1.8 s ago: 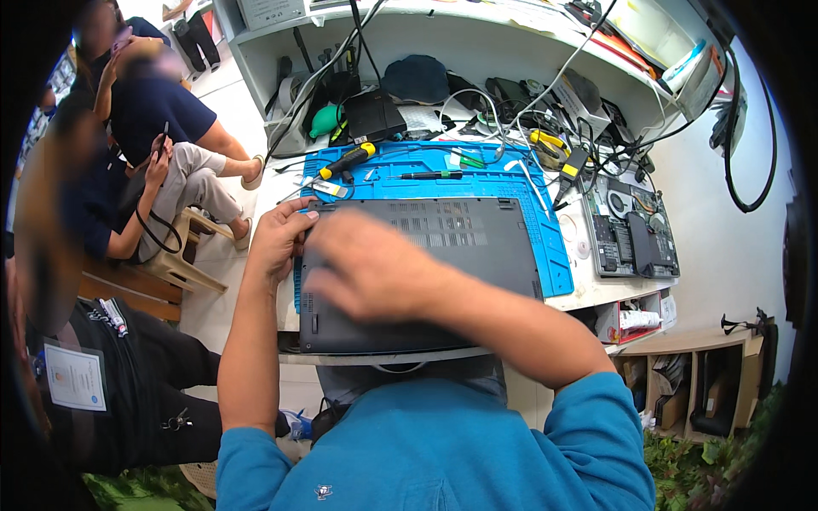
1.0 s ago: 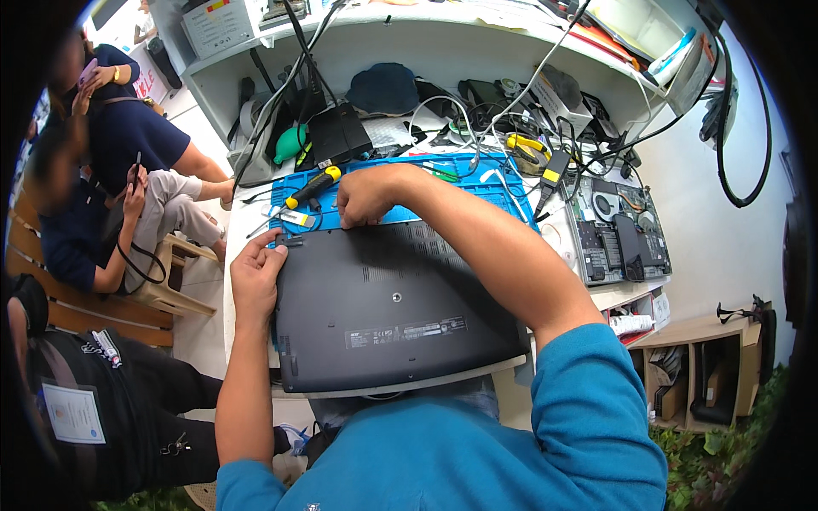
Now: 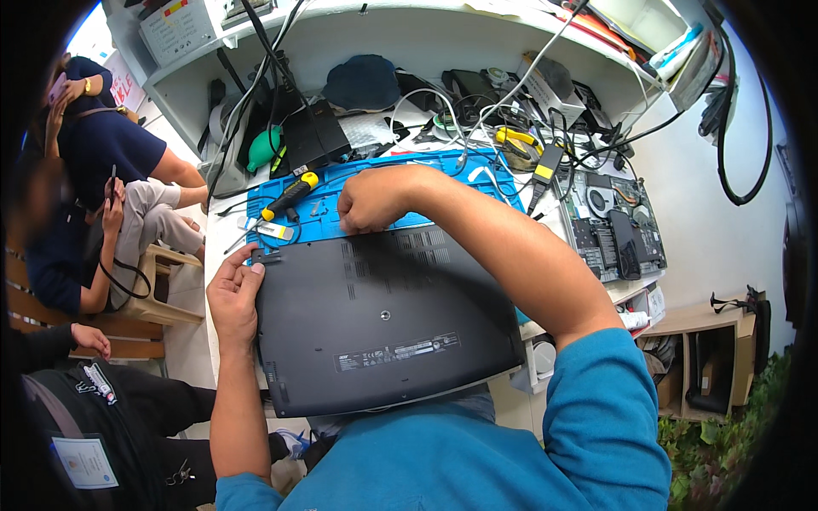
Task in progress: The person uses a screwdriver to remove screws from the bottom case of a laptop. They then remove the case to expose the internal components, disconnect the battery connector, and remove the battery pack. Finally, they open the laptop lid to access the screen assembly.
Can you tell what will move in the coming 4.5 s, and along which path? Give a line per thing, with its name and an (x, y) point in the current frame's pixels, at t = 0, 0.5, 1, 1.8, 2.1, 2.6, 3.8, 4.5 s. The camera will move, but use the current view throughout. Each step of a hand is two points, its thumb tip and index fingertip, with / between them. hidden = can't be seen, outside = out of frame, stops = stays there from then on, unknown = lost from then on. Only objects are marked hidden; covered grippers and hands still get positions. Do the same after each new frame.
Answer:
black laptop bottom cover: (386, 319) (383, 315) (381, 315) (368, 304) (372, 309) (566, 242) (582, 222) (596, 246)
left hand: (259, 264)/(255, 244) (250, 258)/(250, 237) (234, 255)/(238, 231) (219, 236)/(226, 218) (212, 240)/(221, 218) (485, 191)/(467, 156) (351, 156)/(348, 119) (423, 312)/(424, 303)
right hand: (346, 231)/(361, 234) (386, 210)/(389, 210) (493, 237)/(498, 235) (506, 289)/(496, 281) (507, 296)/(495, 286) (653, 247)/(649, 235) (652, 237)/(655, 236) (449, 310)/(447, 303)

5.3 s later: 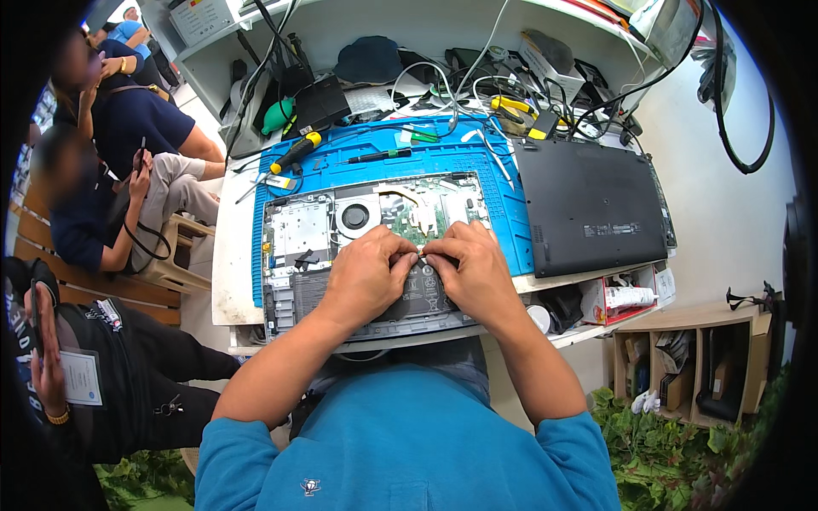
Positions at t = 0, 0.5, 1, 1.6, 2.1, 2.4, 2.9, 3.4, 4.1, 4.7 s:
yellow and black screwdriver: (297, 152) (297, 152) (297, 152) (297, 152) (292, 151) (245, 92) (460, 217) (470, 221) (506, 240) (538, 248)
left hand: (413, 258)/(408, 254) (409, 259)/(406, 253) (411, 258)/(406, 253) (288, 191)/(285, 183) (268, 169)/(273, 146) (236, 131)/(240, 102) (475, 271)/(452, 143) (480, 268)/(477, 157) (526, 281)/(528, 187) (498, 291)/(496, 279)
right hand: (432, 259)/(428, 253) (431, 259)/(430, 255) (433, 258)/(431, 255) (490, 305)/(498, 290) (482, 302)/(494, 290) (482, 308)/(495, 295) (480, 315)/(493, 298) (481, 317)/(494, 300) (524, 256)/(568, 192) (506, 250)/(511, 218)

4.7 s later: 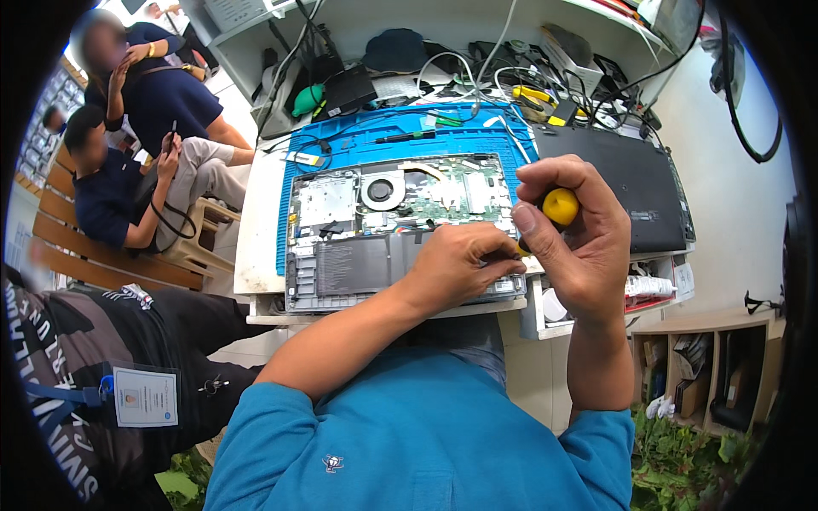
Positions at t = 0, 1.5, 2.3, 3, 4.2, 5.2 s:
yellow and black screwdriver: (553, 213) (541, 212) (480, 181) (479, 173) (346, 123) (346, 123)
left hand: (517, 266)/(515, 253) (520, 267)/(517, 251) (503, 251)/(499, 236) (506, 252)/(505, 232) (361, 230)/(358, 223) (363, 234)/(352, 231)
right hand: (521, 209)/(524, 176) (516, 216)/(516, 179) (511, 281)/(520, 262) (501, 280)/(511, 270) (535, 293)/(539, 295) (533, 290)/(538, 295)

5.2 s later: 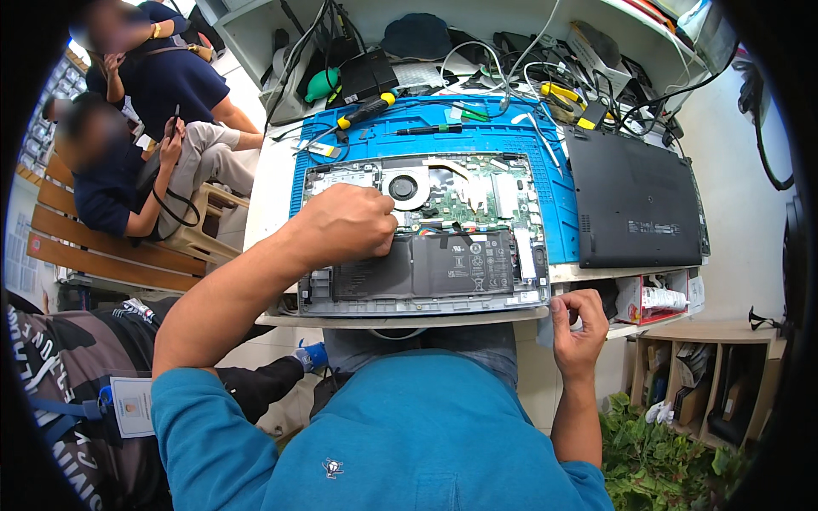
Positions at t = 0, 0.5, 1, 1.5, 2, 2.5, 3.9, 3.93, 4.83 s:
left hand: (383, 233)/(370, 230) (379, 230)/(368, 227) (368, 234)/(387, 230) (373, 234)/(376, 235) (379, 235)/(384, 232) (372, 238)/(375, 232) (500, 279)/(501, 258) (504, 282)/(504, 261) (513, 284)/(513, 272)
right hand: (555, 300)/(560, 305) (554, 300)/(558, 305) (559, 299)/(560, 295) (556, 300)/(559, 295) (557, 298)/(558, 296) (554, 298)/(556, 296) (542, 301)/(549, 292) (540, 299)/(547, 289) (531, 283)/(533, 274)

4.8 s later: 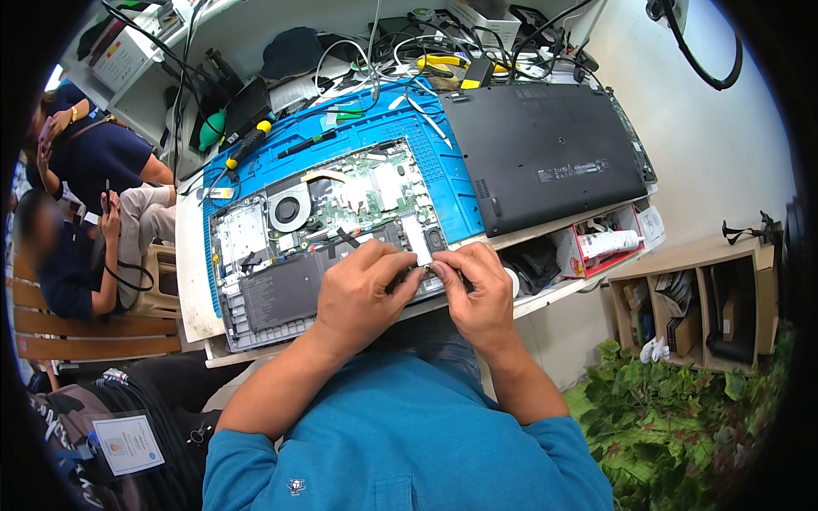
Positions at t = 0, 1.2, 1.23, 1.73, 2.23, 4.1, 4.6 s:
left hand: (418, 273)/(413, 262) (420, 273)/(406, 277) (421, 273)/(407, 277) (421, 283)/(407, 286) (421, 277)/(407, 278) stops

